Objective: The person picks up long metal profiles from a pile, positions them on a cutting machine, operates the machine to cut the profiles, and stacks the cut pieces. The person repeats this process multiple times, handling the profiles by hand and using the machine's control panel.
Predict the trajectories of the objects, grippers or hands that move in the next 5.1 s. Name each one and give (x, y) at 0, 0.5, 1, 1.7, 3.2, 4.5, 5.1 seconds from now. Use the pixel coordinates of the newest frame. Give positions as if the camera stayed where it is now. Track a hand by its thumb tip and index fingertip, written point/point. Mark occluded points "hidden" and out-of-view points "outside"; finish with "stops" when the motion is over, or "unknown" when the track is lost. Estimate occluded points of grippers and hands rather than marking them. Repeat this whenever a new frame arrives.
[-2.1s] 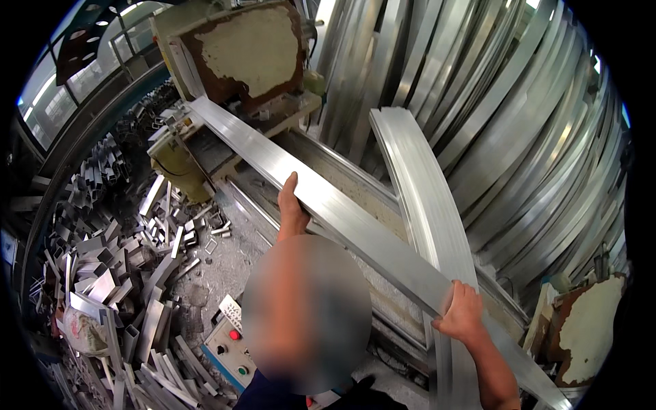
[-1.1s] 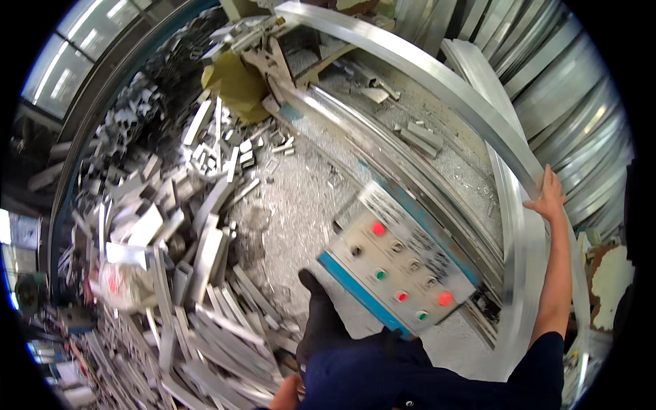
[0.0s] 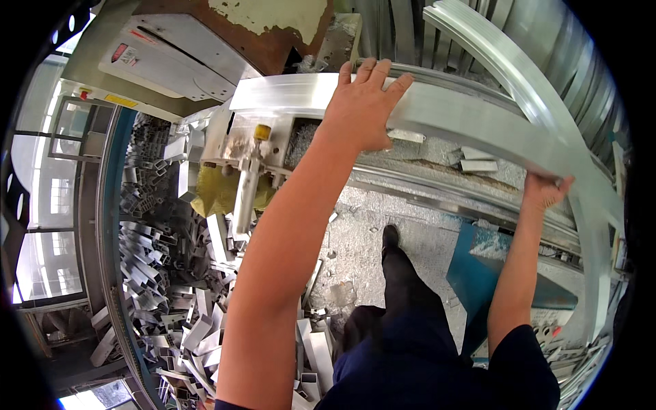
long aluminium profile bundle: (518, 143) (503, 155) (501, 160) (573, 170) (614, 195) (619, 208) (620, 208)
left hand: (386, 123)/(406, 75) (361, 110)/(379, 76) (359, 116)/(374, 81) (349, 120)/(361, 66) (518, 140)/(524, 93) (522, 146)/(525, 94) (524, 150)/(525, 97)
right hand: (569, 173)/(561, 148) (567, 185)/(565, 166) (564, 183)/(559, 158) (486, 346)/(491, 350) (530, 330)/(535, 325) (529, 328)/(529, 325) (529, 332)/(529, 328)

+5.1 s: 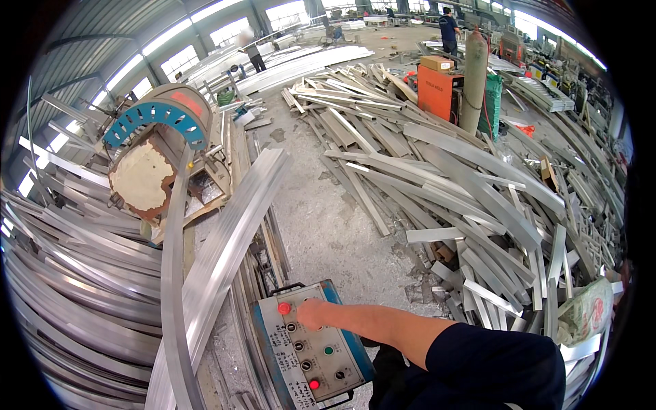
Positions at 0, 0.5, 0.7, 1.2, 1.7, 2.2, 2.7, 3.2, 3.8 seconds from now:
long aluminium profile bundle: (171, 292) (172, 292) (172, 295) (171, 304) (171, 306) (171, 306) (172, 305) (173, 307) (186, 361)
right hand: (314, 324)/(313, 321) (315, 323)/(314, 321) (315, 324)/(314, 322) (316, 324)/(314, 322) (316, 323)/(315, 322) (316, 323)/(314, 322) (318, 323)/(316, 321) (320, 324)/(318, 321) (332, 318)/(327, 310)

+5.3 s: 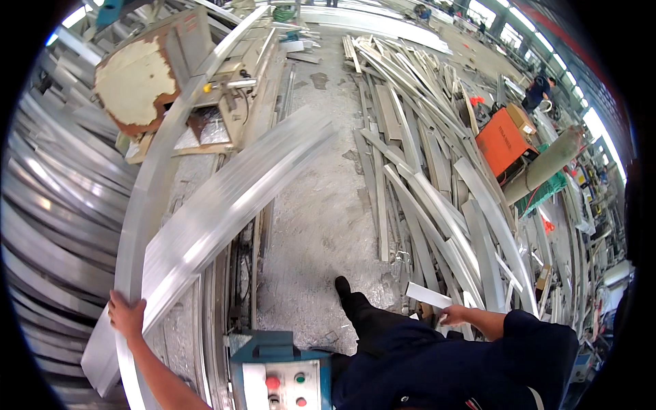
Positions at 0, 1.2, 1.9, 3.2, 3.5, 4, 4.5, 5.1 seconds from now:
long aluminium profile bundle: (131, 256) (145, 226) (134, 252) (178, 262) (200, 266) (200, 280) (189, 294) (182, 298)
left hand: (140, 306)/(110, 290) (145, 302)/(143, 313) (153, 363)/(127, 342) (181, 294)/(161, 276) (205, 299)/(187, 281) (217, 306)/(204, 289) (207, 310)/(204, 299) (191, 298)/(197, 290)
right hand: (440, 325)/(438, 319) (193, 166)/(172, 166) (180, 151)/(143, 158) (285, 90)/(241, 82) (305, 137)/(277, 126) (270, 200)/(263, 186) (251, 206)/(245, 194) (243, 228)/(232, 220)

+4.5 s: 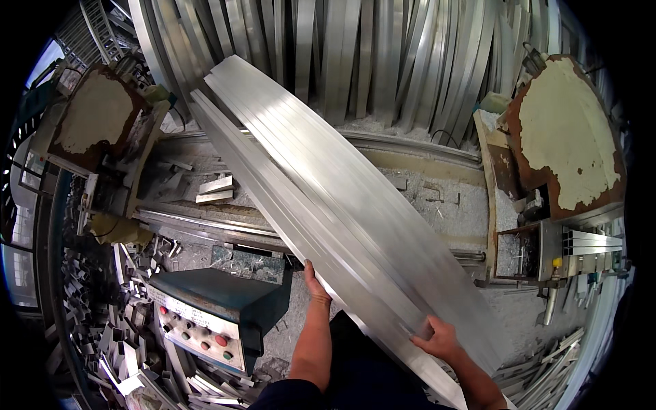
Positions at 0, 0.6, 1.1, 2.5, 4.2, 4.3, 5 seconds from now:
long aluminium profile bundle: (323, 246) (320, 222) (323, 218) (320, 217) (331, 222) (332, 222) (362, 254)
left hand: (305, 260)/(320, 251) (321, 234)/(333, 233) (331, 229)/(337, 230) (304, 209)/(316, 210) (333, 188)/(303, 172) (334, 188)/(305, 171) unknown
right hand: (413, 339)/(428, 330) (396, 305)/(407, 292) (400, 303)/(412, 288) (418, 218)/(422, 229) (414, 224)/(422, 225) stops

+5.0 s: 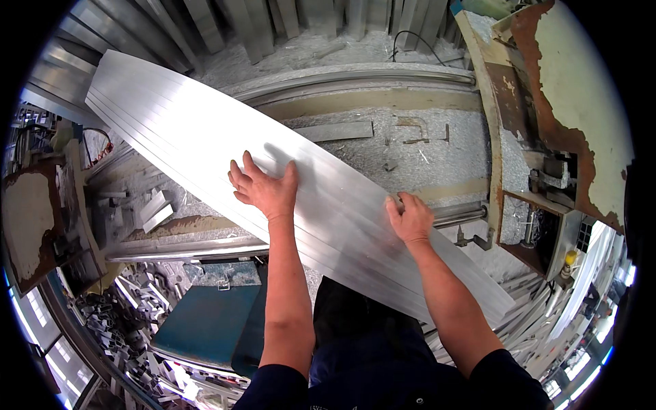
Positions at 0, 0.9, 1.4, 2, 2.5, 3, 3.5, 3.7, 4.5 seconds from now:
shorter aluminium profile bundle: (601, 238) (601, 238) (601, 238) (601, 238) (601, 238) (601, 238) (601, 238) (617, 254) (616, 230)
right hand: (390, 200)/(401, 198) (389, 202)/(399, 196) (389, 214)/(386, 175) (400, 227)/(397, 177) (390, 230)/(396, 181) (392, 328)/(401, 306) (412, 352)/(419, 337) (423, 360)/(426, 350) (437, 378)/(434, 376)

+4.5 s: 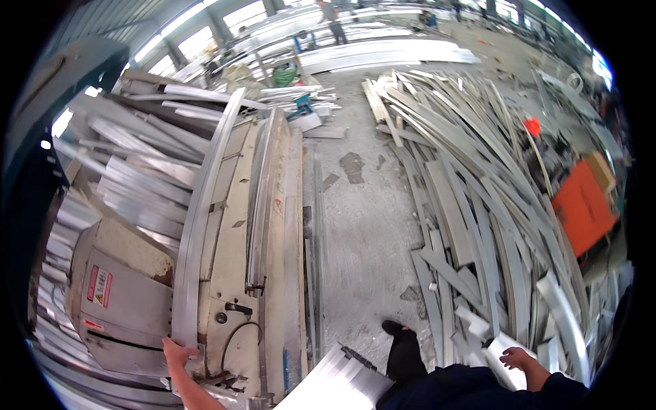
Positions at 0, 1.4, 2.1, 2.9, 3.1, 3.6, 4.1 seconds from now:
shorter aluminium profile bundle: (199, 200) (253, 158) (248, 144) (260, 145) (267, 134) (296, 81) (312, 64)
left hand: (197, 350)/(176, 340) (366, 216)/(324, 231) (343, 184)/(332, 189) (238, 185)/(244, 174) (241, 176)/(245, 168) (252, 98)/(253, 94) (261, 73)/(267, 68)
right hand: (501, 361)/(503, 358) (345, 225)/(334, 246) (379, 157)/(365, 168) (385, 151)/(368, 133) (382, 148)/(366, 132) (367, 115)/(358, 102) (372, 105)/(366, 95)

